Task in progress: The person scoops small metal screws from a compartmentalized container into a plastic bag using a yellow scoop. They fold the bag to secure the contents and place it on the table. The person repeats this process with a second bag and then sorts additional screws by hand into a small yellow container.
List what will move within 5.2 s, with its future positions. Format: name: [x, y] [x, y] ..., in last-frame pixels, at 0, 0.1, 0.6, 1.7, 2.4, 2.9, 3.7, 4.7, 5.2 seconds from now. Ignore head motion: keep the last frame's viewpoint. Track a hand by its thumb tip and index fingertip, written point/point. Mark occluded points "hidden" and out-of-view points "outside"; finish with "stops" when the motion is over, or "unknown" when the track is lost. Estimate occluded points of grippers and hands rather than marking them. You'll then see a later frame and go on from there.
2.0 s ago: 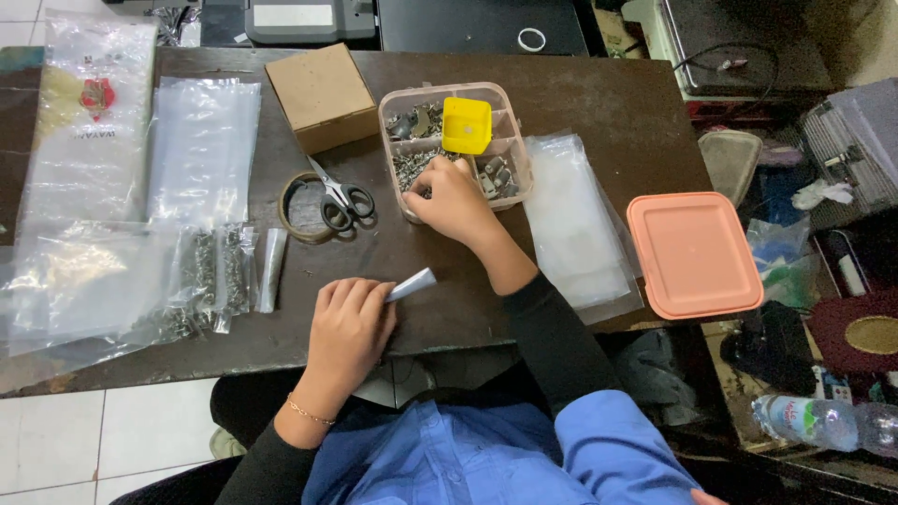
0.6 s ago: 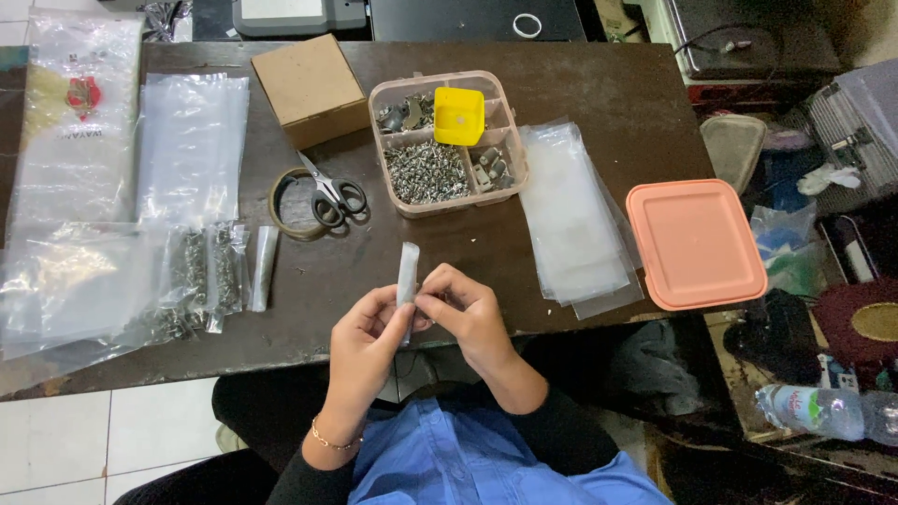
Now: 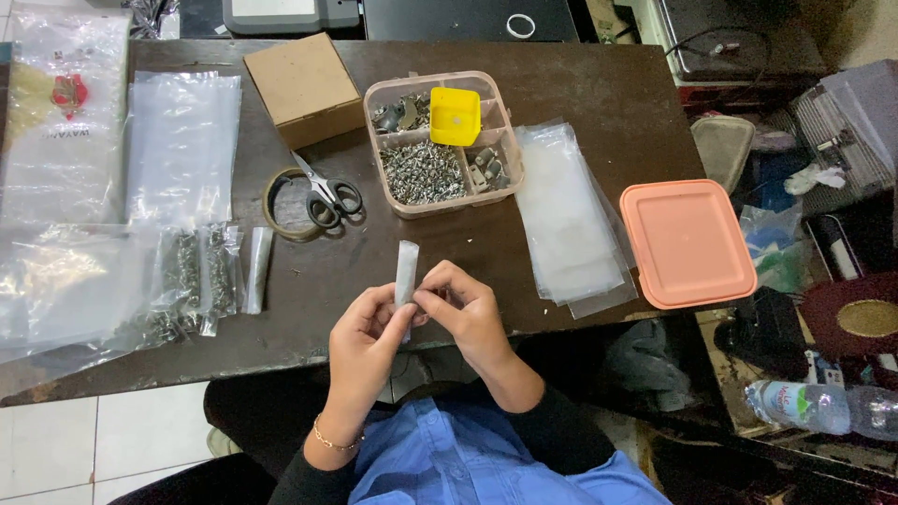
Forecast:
rolled small plastic bag: [404, 286] [401, 285] [399, 285] [420, 316] [289, 281] [271, 261] [264, 269] stops
small yellow square container: [455, 115] [455, 115] [455, 115] [455, 115] [455, 115] [455, 115] [453, 114] [405, 282] [405, 282]
left hand: [414, 307]/[410, 290] [411, 305]/[407, 289] [411, 310]/[401, 287] [414, 335]/[403, 298] [292, 292]/[280, 295] [274, 273]/[252, 271] [303, 275]/[299, 275] [392, 307]/[369, 249] [379, 272]/[373, 237]
right hand: [415, 294]/[417, 296] [413, 293]/[415, 295] [410, 291]/[412, 291] [425, 315]/[428, 251] [419, 291]/[429, 245] [442, 281]/[448, 246] [459, 143]/[456, 124] [422, 169]/[400, 157] [427, 166]/[418, 162]

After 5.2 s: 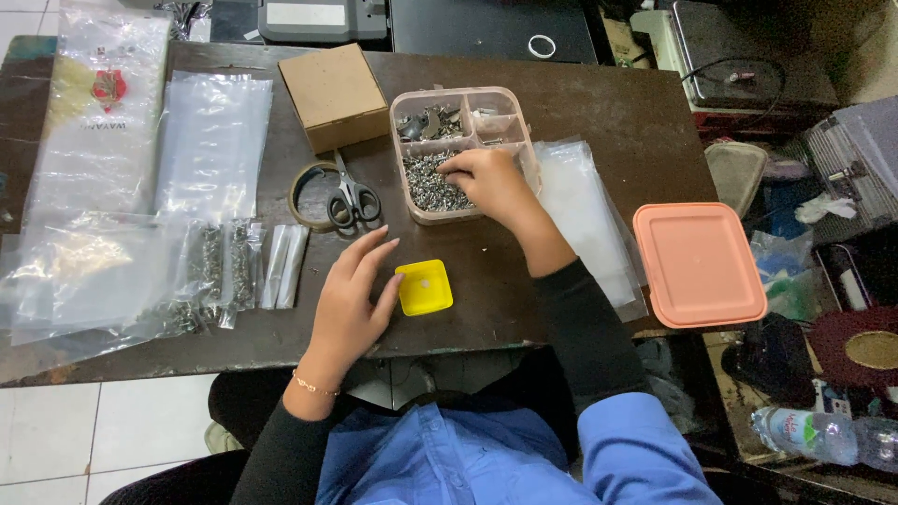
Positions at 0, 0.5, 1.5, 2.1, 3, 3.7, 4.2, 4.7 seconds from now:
left hand: [399, 276]/[397, 241] [391, 257]/[394, 233] [401, 250]/[410, 234] [427, 207]/[426, 192] [431, 194]/[432, 180] [430, 194]/[429, 190] [417, 241]/[417, 234] [425, 193]/[427, 185]
right hand: [449, 176]/[441, 172] [464, 169]/[456, 156] [450, 238]/[435, 229] [456, 164]/[446, 164] [459, 178]/[455, 169] [471, 173]/[460, 166] [471, 186]/[461, 183] [454, 190]/[450, 183]

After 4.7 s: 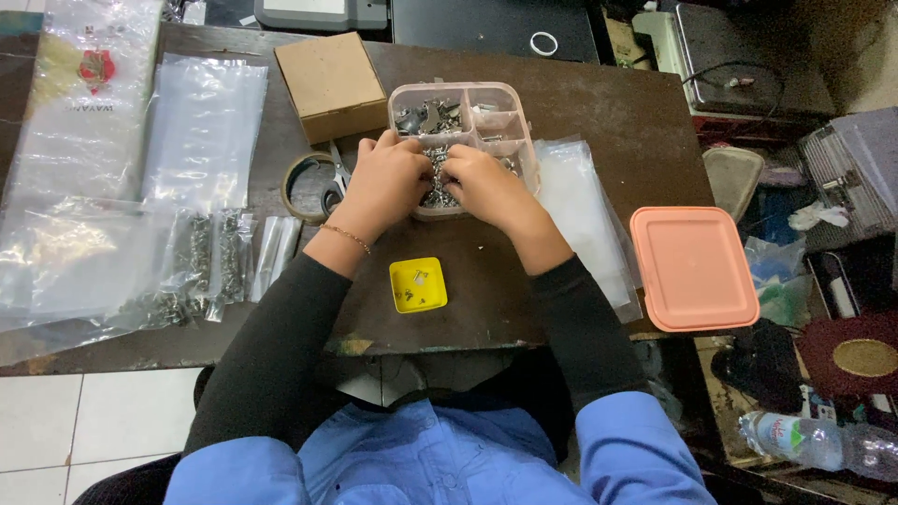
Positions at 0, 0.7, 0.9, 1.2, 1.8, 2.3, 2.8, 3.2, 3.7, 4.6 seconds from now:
left hand: [422, 189]/[424, 181] [413, 184]/[413, 181] [416, 180]/[418, 175] [413, 168]/[413, 162] [408, 178]/[411, 174] [404, 176]/[407, 174] [424, 193]/[427, 182] [429, 176]/[430, 179] [417, 166]/[411, 162] [418, 178]/[419, 171]
right hand: [452, 186]/[448, 180] [427, 278]/[412, 275] [456, 185]/[438, 184] [449, 187]/[441, 176] [462, 184]/[456, 171] [452, 227]/[442, 214] [465, 190]/[450, 174] [454, 186]/[434, 157] [451, 188]/[429, 158] [459, 176]/[447, 172]

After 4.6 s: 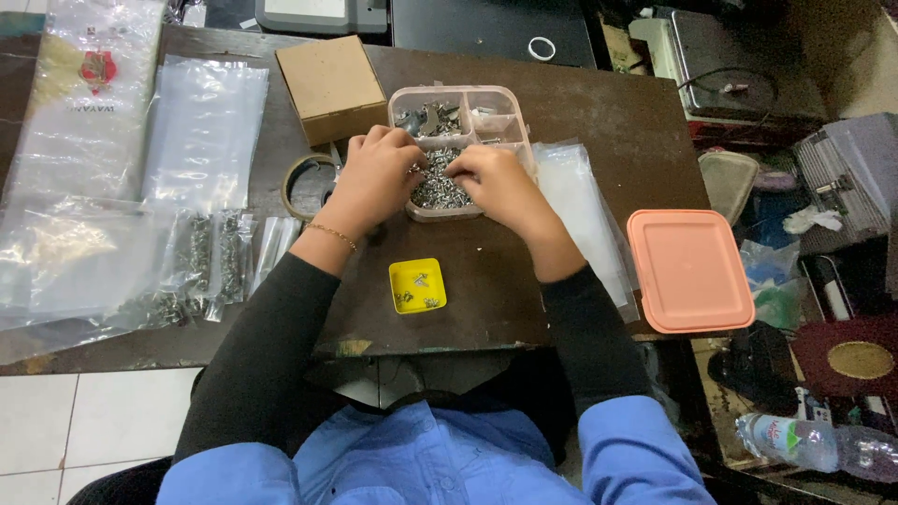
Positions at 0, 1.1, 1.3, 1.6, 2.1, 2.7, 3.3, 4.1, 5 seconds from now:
clear compartment box of screws: [462, 151] [462, 151] [462, 151] [462, 151] [462, 151] [462, 151] [462, 151] [472, 184] [473, 184]
left hand: [417, 180]/[417, 173] [442, 192]/[441, 185] [437, 196]/[434, 189] [420, 274]/[424, 264] [412, 186]/[414, 184] [423, 187]/[422, 184] [423, 182]/[420, 174] [413, 213]/[420, 192] [430, 217]/[429, 214]
right hand: [458, 178]/[446, 174] [475, 180]/[474, 175] [478, 198]/[476, 193] [440, 298]/[436, 283] [443, 192]/[439, 183] [450, 184]/[450, 182] [466, 202]/[451, 202] [495, 222]/[475, 222] [456, 217]/[446, 208]

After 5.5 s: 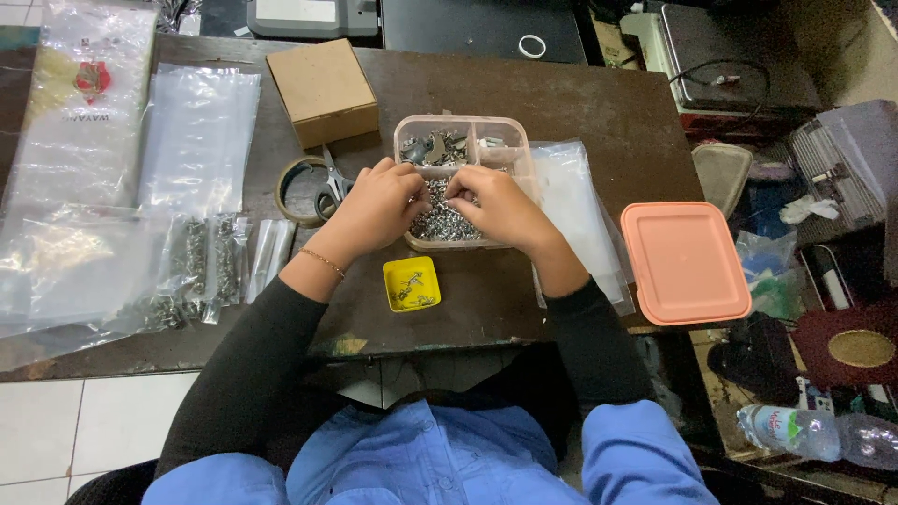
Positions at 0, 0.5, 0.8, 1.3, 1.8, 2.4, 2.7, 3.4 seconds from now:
left hand: [423, 211]/[415, 205] [418, 232]/[413, 225] [406, 248]/[408, 246] [408, 214]/[413, 206] [422, 217]/[423, 214] [424, 222]/[424, 219] [427, 224]/[424, 217] [425, 212]/[430, 212]
right hand: [454, 202]/[449, 198] [452, 228]/[442, 224] [451, 229]/[435, 229] [441, 218]/[438, 213] [447, 218]/[442, 214] [457, 216]/[450, 209] [452, 214]/[447, 211] [472, 211]/[465, 213]

